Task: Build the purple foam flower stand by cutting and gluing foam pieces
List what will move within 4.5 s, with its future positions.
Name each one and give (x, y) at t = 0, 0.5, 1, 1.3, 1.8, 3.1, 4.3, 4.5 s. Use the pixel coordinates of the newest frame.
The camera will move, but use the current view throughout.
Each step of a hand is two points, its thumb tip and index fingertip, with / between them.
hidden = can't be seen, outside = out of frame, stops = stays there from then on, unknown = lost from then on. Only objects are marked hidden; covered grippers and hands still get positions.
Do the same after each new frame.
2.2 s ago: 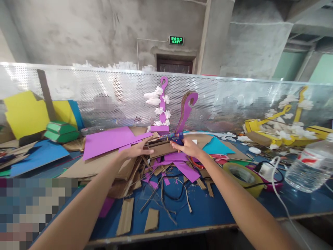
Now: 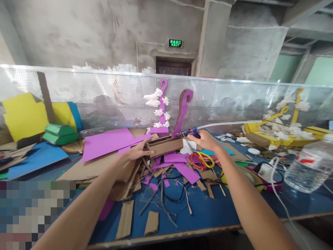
blue hot glue gun: (193, 133) (196, 131) (195, 131) (195, 131) (195, 132) (195, 131) (176, 138) (169, 142)
right hand: (188, 136)/(192, 141) (192, 134)/(196, 139) (192, 134)/(196, 138) (192, 134)/(196, 138) (192, 134)/(197, 140) (192, 134)/(198, 140) (171, 142)/(172, 148) (164, 145)/(166, 149)

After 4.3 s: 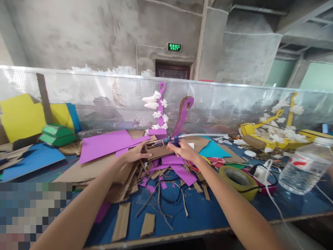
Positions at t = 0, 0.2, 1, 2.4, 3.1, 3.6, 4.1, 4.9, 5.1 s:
blue hot glue gun: (173, 140) (167, 144) (166, 143) hidden (181, 159) (184, 161) stops
right hand: (169, 144)/(169, 150) (162, 147)/(164, 151) (161, 148)/(163, 150) unknown

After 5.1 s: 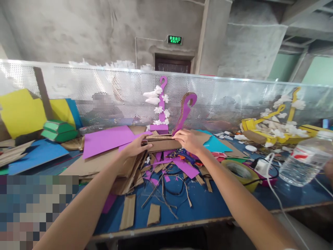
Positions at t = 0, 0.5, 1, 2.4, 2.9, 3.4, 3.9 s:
left hand: (152, 146)/(152, 135) (150, 143)/(151, 135) (149, 137)/(151, 135) (152, 140)/(152, 135) (151, 141)/(152, 135) stops
right hand: (177, 138)/(171, 139) (176, 139)/(171, 140) (175, 140)/(171, 140) (181, 140)/(180, 135) stops

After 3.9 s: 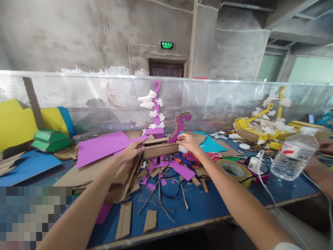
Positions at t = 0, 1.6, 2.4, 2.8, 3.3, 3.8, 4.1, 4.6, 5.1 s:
left hand: (147, 148)/(148, 139) (144, 141)/(147, 139) (145, 142)/(147, 141) (136, 154)/(131, 148) (138, 156)/(134, 147) (157, 162)/(157, 161) (157, 163)/(153, 158) (154, 161)/(153, 160) (147, 151)/(146, 154)
right hand: (176, 142)/(177, 139) (175, 149)/(173, 138) (175, 143)/(176, 138) (175, 145)/(176, 139) (173, 160)/(173, 153) (175, 161)/(173, 154) (177, 158)/(175, 152) (175, 152)/(175, 149) (174, 147)/(175, 147)

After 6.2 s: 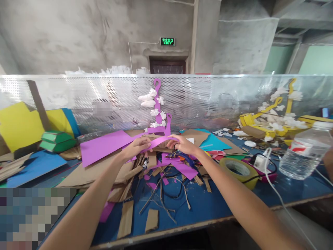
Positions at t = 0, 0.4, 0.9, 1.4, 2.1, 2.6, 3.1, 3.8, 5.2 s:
cardboard base with purple hooked post: (162, 144) (162, 144) (162, 144) (162, 144) (156, 141) (157, 141) (157, 142) (159, 139) (161, 147)
long purple foam strip: (161, 140) (160, 142) (159, 135) (160, 138) (159, 146) (160, 147) (160, 145) (161, 148) (160, 144)
left hand: (153, 144)/(151, 146) (152, 145)/(150, 147) (142, 139)/(143, 140) (140, 136)/(140, 134) (142, 137)/(141, 139) (145, 137)/(145, 140) (144, 141)/(146, 141) (146, 140)/(145, 133) (145, 140)/(146, 137)
right hand: (175, 146)/(165, 139) (174, 136)/(174, 138) (178, 131)/(177, 133) (180, 137)/(179, 135) stops

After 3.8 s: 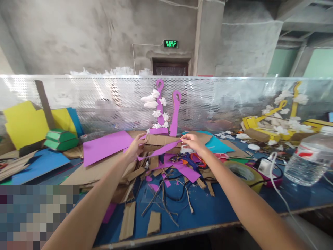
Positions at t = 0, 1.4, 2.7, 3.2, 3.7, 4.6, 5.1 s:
cardboard base with purple hooked post: (163, 140) (164, 149) (164, 149) (165, 148) (165, 148) (164, 142) (165, 139)
long purple foam strip: (163, 149) (162, 145) (162, 146) (163, 145) (162, 145) (165, 135) (164, 141)
right hand: (180, 140)/(181, 140) (180, 140)/(181, 139) (178, 141)/(182, 140) (179, 142)/(182, 140) (180, 141)/(183, 139) (181, 135)/(184, 133) (181, 134)/(183, 132)

